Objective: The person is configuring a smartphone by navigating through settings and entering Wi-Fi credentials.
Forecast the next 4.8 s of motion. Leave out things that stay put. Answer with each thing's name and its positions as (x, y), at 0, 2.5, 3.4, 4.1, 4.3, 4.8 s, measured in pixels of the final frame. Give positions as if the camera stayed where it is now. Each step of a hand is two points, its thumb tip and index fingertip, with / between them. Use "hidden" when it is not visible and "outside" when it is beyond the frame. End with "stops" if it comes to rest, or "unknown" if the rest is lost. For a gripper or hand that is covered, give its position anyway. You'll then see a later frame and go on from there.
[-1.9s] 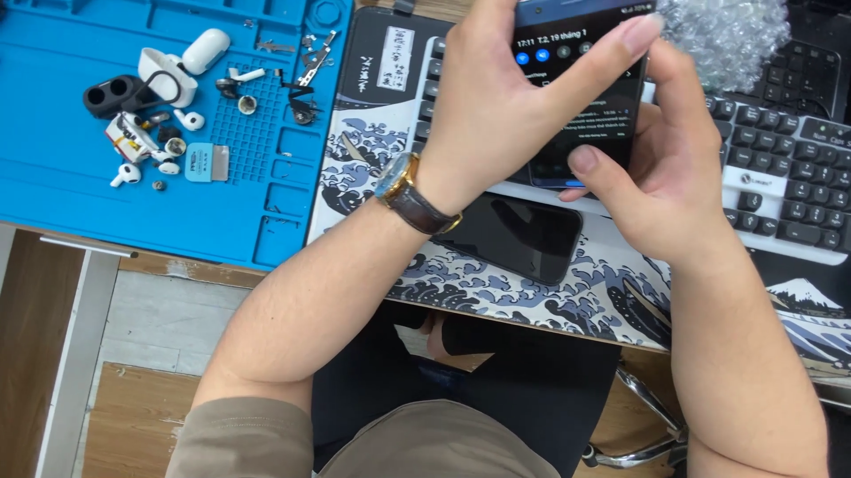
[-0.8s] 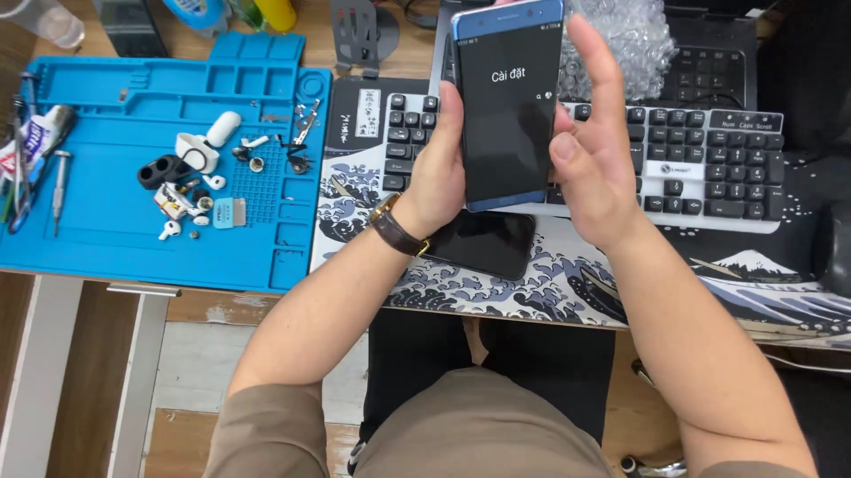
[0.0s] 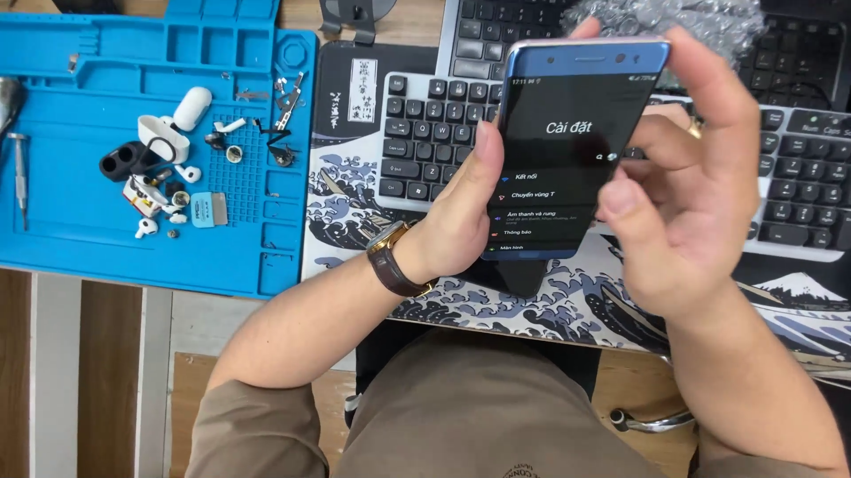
blue smartphone: (564, 154) (523, 131) (582, 143) (615, 121) (611, 125) (583, 143)
left hand: (487, 127)/(578, 104) (452, 102)/(588, 114) (515, 127)/(592, 113) (548, 144)/(557, 39) (551, 147)/(556, 43) (527, 128)/(548, 50)
right hand: (613, 177)/(677, 51) outside (593, 209)/(584, 122) (607, 196)/(627, 84) (607, 196)/(618, 91) (576, 205)/(574, 111)

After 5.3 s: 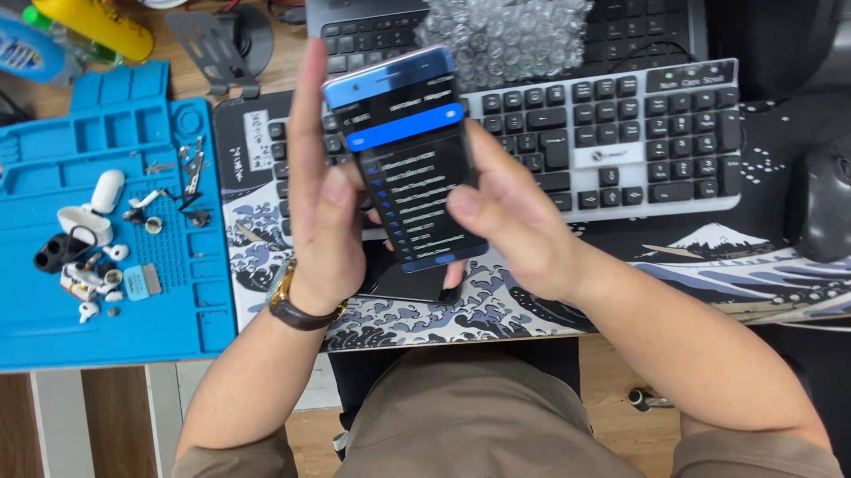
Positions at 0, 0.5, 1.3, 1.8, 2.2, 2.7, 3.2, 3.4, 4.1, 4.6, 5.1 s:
blue smartphone: (410, 162) (420, 163) (433, 139) (436, 135) (429, 135) (433, 136) (439, 137) (441, 138) (433, 145) (433, 146) (417, 155)
left hand: (338, 183)/(317, 62) (363, 182)/(343, 63) (381, 211)/(352, 72) (373, 201)/(344, 67) (362, 200)/(336, 72) (364, 201)/(338, 74) (383, 231)/(337, 83) (389, 233)/(335, 87) (382, 231)/(329, 88) (377, 232)/(326, 82) (388, 183)/(313, 76)
right hand: (448, 198)/(402, 124) (458, 187)/(415, 128) (505, 162)/(492, 40) (488, 179)/(508, 32) (477, 192)/(510, 40) (474, 185)/(514, 38) (457, 192)/(518, 40) (454, 198)/(524, 45) (460, 207)/(512, 50) (472, 205)/(514, 53) (461, 224)/(491, 65)

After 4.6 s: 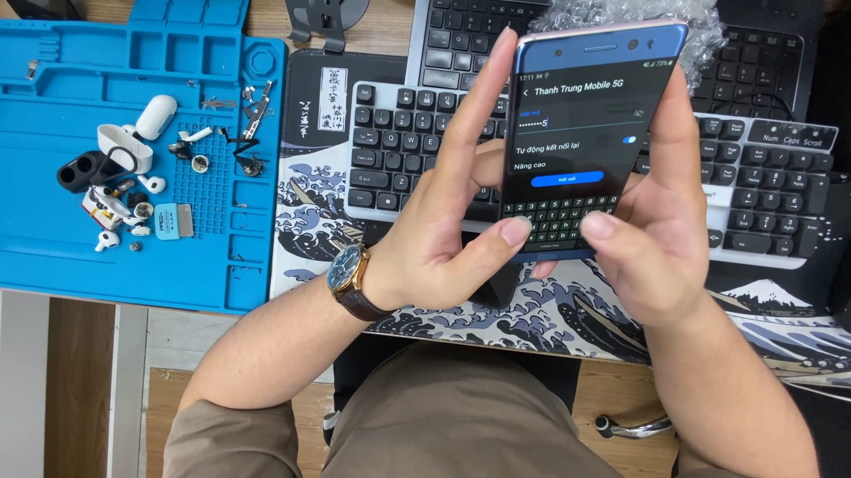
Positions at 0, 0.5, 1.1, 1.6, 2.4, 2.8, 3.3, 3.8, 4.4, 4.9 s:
blue smartphone: (580, 146) (554, 151) (552, 154) (549, 155) (545, 155) (533, 156) (539, 154) (546, 166) (551, 172) (554, 178)
left hand: (528, 223)/(499, 55) (523, 174)/(473, 44) (529, 191)/(475, 49) (531, 184)/(480, 42) (530, 179)/(475, 34) (527, 184)/(466, 44) (532, 183)/(469, 46) (501, 156)/(491, 53) (472, 132)/(507, 59) (480, 138)/(510, 60)
right hand: (588, 214)/(668, 70) (589, 231)/(642, 77) (604, 217)/(633, 70) (596, 207)/(630, 72) (580, 216)/(625, 71) (556, 224)/(607, 70) (557, 218)/(605, 71) (555, 218)/(613, 78) (564, 218)/(616, 80) (579, 212)/(592, 79)

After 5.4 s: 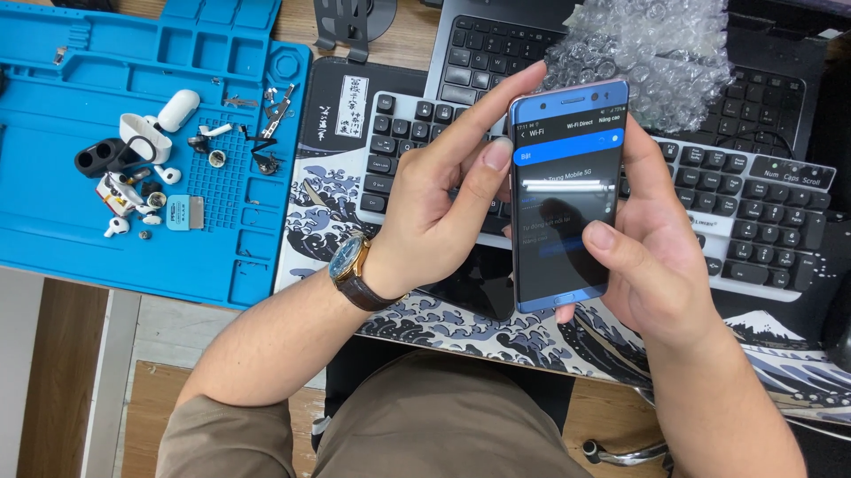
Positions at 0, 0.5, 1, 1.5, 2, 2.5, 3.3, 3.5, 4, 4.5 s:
blue smartphone: (565, 197) (557, 189) (557, 190) (558, 188) (557, 192) (514, 214) (586, 171) (581, 175) (578, 178) (581, 187)
left hand: (502, 152)/(527, 75) (504, 146)/(531, 85) (490, 129)/(534, 77) (491, 128)/(537, 90) (490, 138)/(535, 96) (535, 158)/(511, 156) (505, 162)/(535, 106) (513, 166)/(538, 103) (522, 168)/(539, 107) (524, 176)/(541, 111)
right hand: (591, 226)/(601, 105) (567, 233)/(607, 107) (560, 242)/(622, 115) (555, 241)/(622, 115) (550, 242)/(616, 118) (529, 258)/(551, 145) (631, 219)/(625, 115) (625, 222)/(625, 115) (619, 225)/(608, 128) (631, 195)/(572, 135)

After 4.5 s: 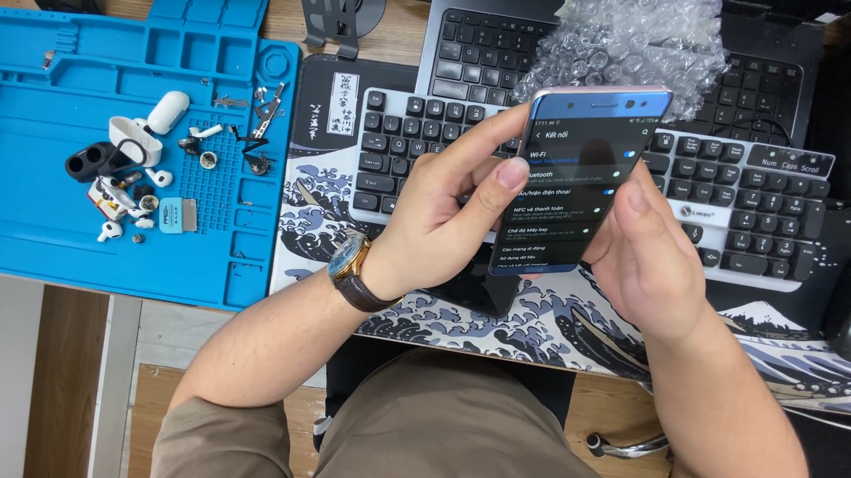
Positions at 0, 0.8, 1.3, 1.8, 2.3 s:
blue smartphone: (573, 181) (580, 197) (561, 192) (530, 316) (577, 365)
left hand: (514, 171)/(530, 104) (529, 199)/(568, 126) (512, 168)/(533, 102) (482, 285)/(494, 230) (443, 389)/(443, 325)
right hand: (622, 188)/(563, 127) (660, 180)/(537, 147) (657, 172)/(542, 131) (556, 443)/(552, 291) (565, 445)/(611, 350)

